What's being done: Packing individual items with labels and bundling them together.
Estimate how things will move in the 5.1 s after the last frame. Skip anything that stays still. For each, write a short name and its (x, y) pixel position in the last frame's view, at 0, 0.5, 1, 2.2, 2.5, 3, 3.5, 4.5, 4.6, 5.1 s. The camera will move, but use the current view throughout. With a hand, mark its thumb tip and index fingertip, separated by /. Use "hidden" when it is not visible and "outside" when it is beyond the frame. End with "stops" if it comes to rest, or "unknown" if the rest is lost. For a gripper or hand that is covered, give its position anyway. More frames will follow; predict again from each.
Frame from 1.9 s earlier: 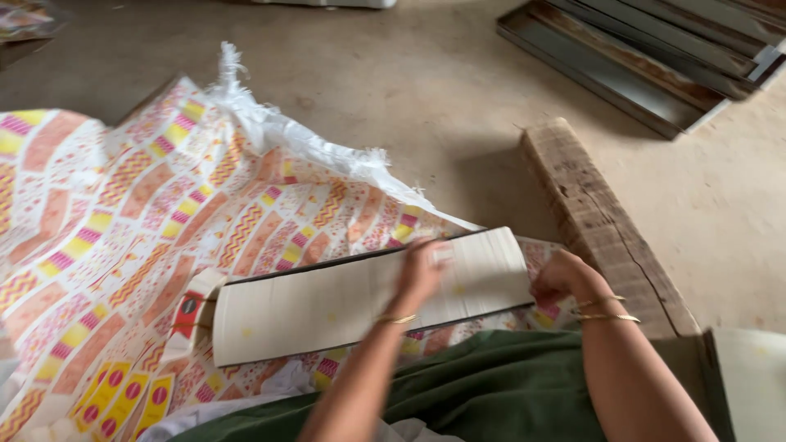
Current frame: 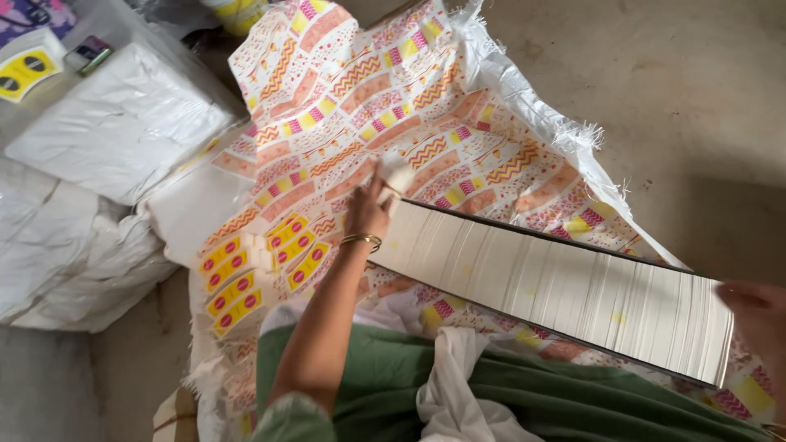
rubber-banded bundle of paper blanks: (388, 187) (380, 188) (407, 188) (515, 212) (572, 210) (622, 257) (748, 271) (753, 312) (757, 319) (715, 346)
left hand: (390, 201)/(373, 164) (398, 210)/(385, 181) (414, 214)/(405, 186) (513, 252)/(516, 216) (556, 246)/(567, 213) (608, 263)/(628, 234) (695, 317)/(736, 291) (727, 310)/(767, 282) (726, 330)/(778, 304) (684, 352)/(738, 340)

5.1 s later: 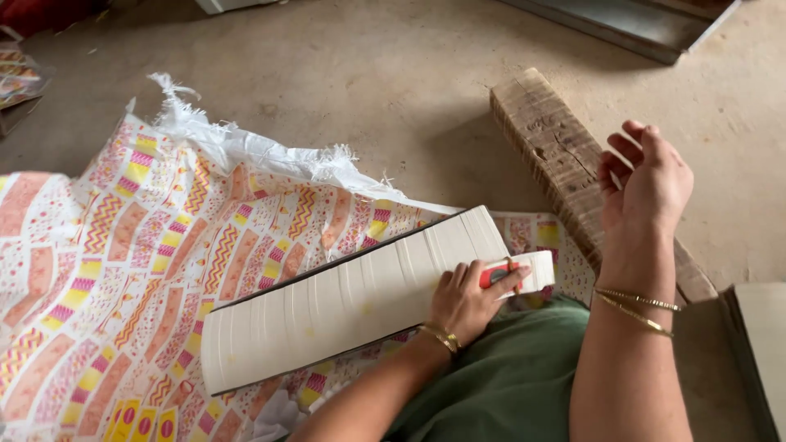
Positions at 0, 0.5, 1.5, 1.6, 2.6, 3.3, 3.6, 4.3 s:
long metal tray packed with paper blanks: (359, 302) (359, 302) (417, 273) (426, 275) (363, 247) (394, 283) (387, 280) (366, 285)
rubber-banded bundle of paper blanks: (510, 275) (497, 187) (230, 249) stops
left hand: (505, 289)/(521, 259) (495, 226)/(495, 191) (268, 319)/(249, 316) (275, 319)/(265, 322) (220, 313)/(213, 316) (263, 310)/(238, 322) (274, 292)/(256, 284) (452, 231)/(422, 209)
right hand: (650, 135)/(623, 136) (626, 139)/(603, 145) (542, 210)/(564, 220) (547, 214)/(568, 220) (522, 188)/(518, 184) (518, 228)/(536, 217) (542, 206)/(540, 208) (523, 224)/(513, 222)

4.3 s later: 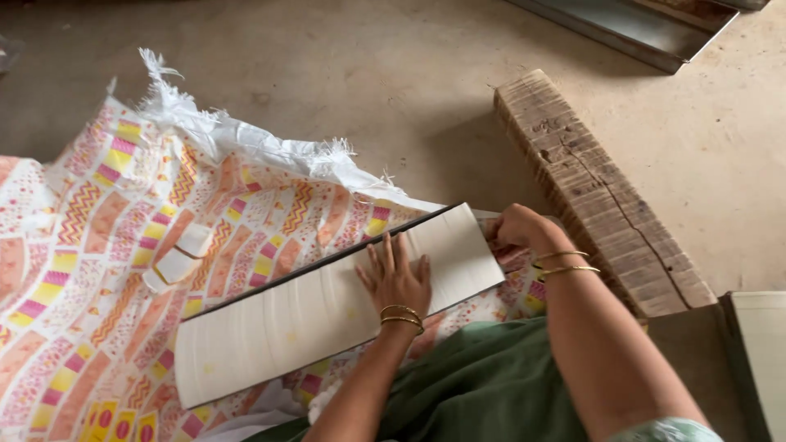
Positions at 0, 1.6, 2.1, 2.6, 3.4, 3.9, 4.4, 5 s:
small stack of yellow labels: (146, 430) (146, 430) outside outside outside outside (297, 287) (475, 218)
left hand: (426, 255)/(398, 231) (210, 406)/(201, 403) outside/(172, 435) outside outside outside (319, 261)/(301, 236) (471, 216)/(430, 171)

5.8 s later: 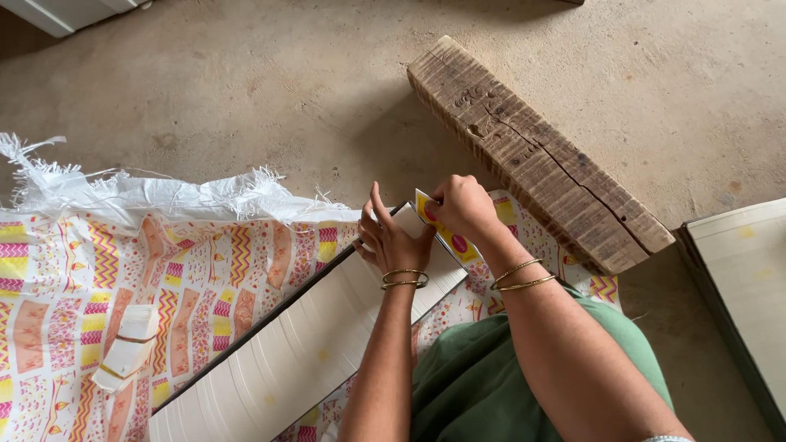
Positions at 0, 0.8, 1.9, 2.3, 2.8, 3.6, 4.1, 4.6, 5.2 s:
right hand: (431, 206)/(433, 200) (428, 211)/(429, 205) (467, 239)/(478, 238) (447, 221)/(462, 222) (433, 202)/(436, 195) (462, 232)/(468, 223) (464, 236)/(467, 232) (439, 210)/(445, 207) (436, 207)/(441, 201)

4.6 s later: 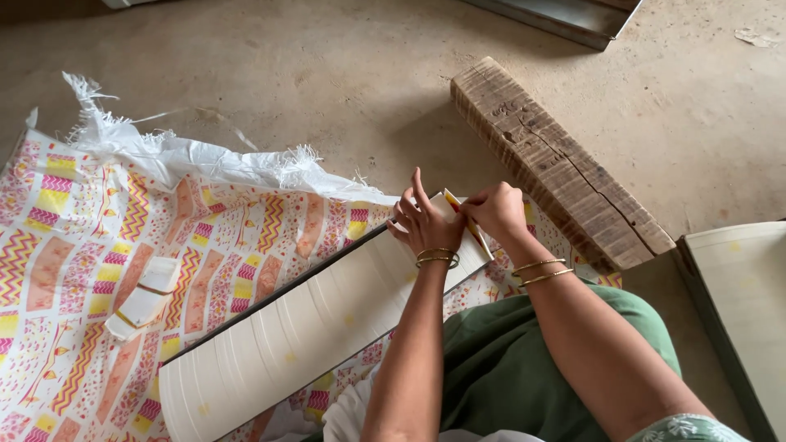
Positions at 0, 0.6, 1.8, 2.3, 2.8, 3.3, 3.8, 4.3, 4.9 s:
rubber-banded bundle of paper blanks: (142, 300) (142, 300) (142, 300) (142, 300) (145, 278) (360, 251) (428, 149) (468, 220) (446, 166)
left hand: (467, 209)/(413, 170) (468, 206)/(414, 169) (462, 214)/(421, 169) (396, 307)/(393, 277) (173, 290)/(135, 254) (362, 269)/(345, 247) (422, 176)/(425, 148) (465, 234)/(471, 205) (446, 201)/(442, 171)
right hand: (464, 205)/(470, 204) (460, 203)/(464, 199) (490, 233)/(494, 231) (489, 226)/(484, 223) unknown

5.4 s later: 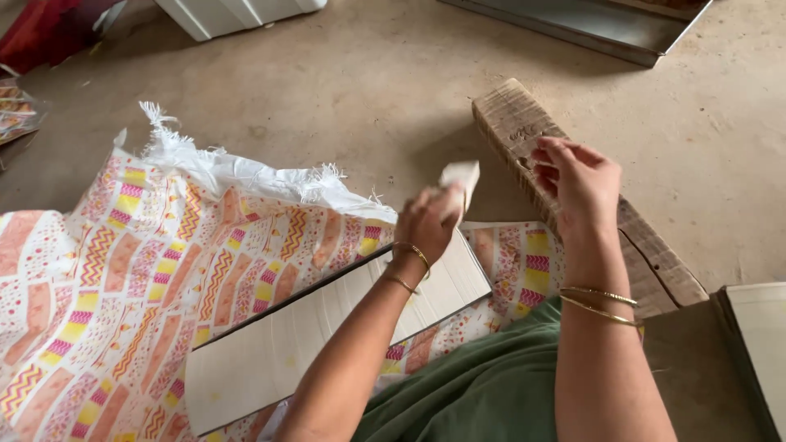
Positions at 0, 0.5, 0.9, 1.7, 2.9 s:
rubber-banded bundle of paper blanks: (454, 194) (488, 263) (420, 187) (458, 216) (284, 294)
left hand: (465, 216)/(465, 192) (490, 273)/(493, 243) (435, 214)/(417, 185) (470, 246)/(466, 212) (434, 232)/(415, 206)
right hand: (568, 139)/(560, 137) (575, 134)/(565, 136) (579, 134)/(569, 134) (551, 144)/(544, 145) (485, 214)/(490, 217)

